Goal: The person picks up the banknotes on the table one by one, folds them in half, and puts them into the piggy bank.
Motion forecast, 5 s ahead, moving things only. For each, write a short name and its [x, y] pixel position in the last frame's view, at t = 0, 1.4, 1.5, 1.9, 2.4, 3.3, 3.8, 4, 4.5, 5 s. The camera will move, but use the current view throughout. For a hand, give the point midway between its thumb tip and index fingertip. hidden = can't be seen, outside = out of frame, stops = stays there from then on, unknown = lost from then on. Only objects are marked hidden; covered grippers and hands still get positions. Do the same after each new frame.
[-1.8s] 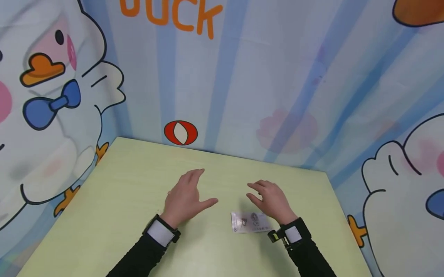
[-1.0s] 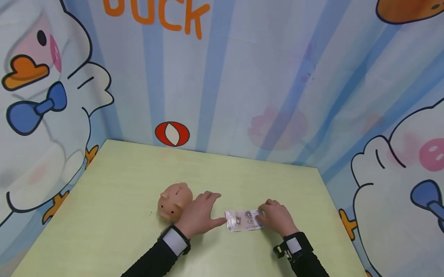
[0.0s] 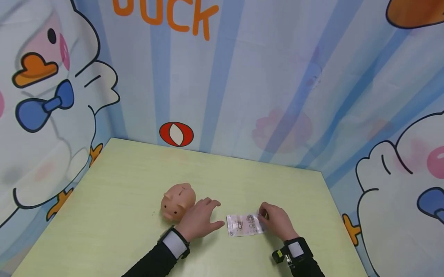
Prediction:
pale pink banknote: [246, 225] [242, 200] [242, 199] [243, 198] [241, 196] [240, 192] [239, 190] [238, 188] [237, 185] [232, 181]
left hand: [221, 209] [222, 185] [222, 185] [223, 183] [221, 186] [219, 186] [221, 189] [222, 188] [223, 186] [231, 189]
right hand: [256, 209] [259, 194] [259, 194] [260, 194] [263, 192] [259, 185] [256, 183] [254, 183] [247, 180] [238, 180]

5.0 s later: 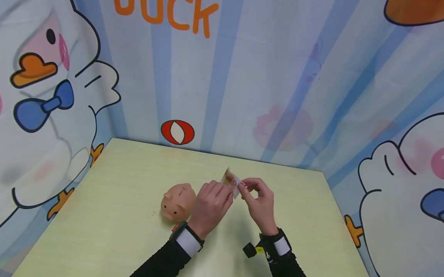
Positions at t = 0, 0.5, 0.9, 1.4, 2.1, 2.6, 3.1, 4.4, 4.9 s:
pale pink banknote: [232, 182] [232, 183] [232, 181] [231, 180] [234, 189] [234, 193] [232, 196] [229, 189] [230, 190]
left hand: [232, 190] [233, 188] [234, 188] [235, 188] [228, 175] [234, 181] [232, 182] [223, 180] [223, 180]

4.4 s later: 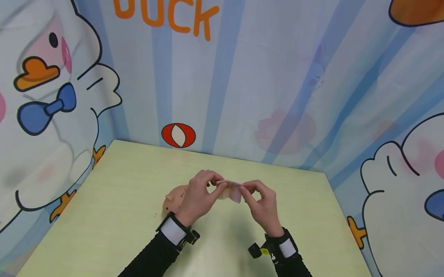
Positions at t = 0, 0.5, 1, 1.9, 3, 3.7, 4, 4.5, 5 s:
left hand: [225, 181] [225, 182] [223, 183] [223, 188] [225, 188] [230, 191] stops

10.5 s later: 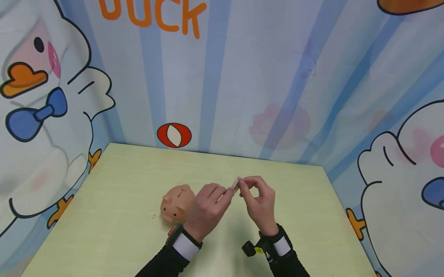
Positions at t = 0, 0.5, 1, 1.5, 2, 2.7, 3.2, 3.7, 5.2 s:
pale pink banknote: [235, 185] [234, 183] [235, 183] [236, 187] [234, 188] [233, 188] [232, 186] [233, 185] [214, 183]
left hand: [230, 188] [230, 187] [230, 189] [232, 182] [232, 181] [231, 182] [228, 184] [228, 187] [184, 182]
right hand: [238, 179] [235, 180] [238, 179] [238, 179] [236, 180] [236, 179] [235, 179] [237, 179] [217, 180]

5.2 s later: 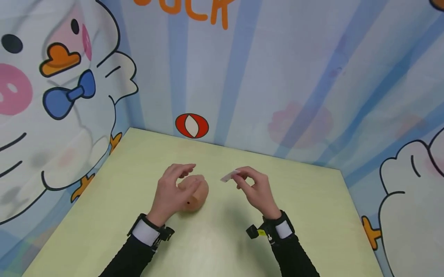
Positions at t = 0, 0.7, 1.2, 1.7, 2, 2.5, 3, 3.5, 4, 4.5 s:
pale pink banknote: [229, 176] [205, 173] [198, 178] [191, 181] [190, 182] [196, 182] hidden hidden hidden hidden
left hand: [200, 172] [194, 184] stops
right hand: [231, 173] [207, 170] [200, 175] [195, 176] [195, 178] [200, 177] [196, 178] [197, 180] stops

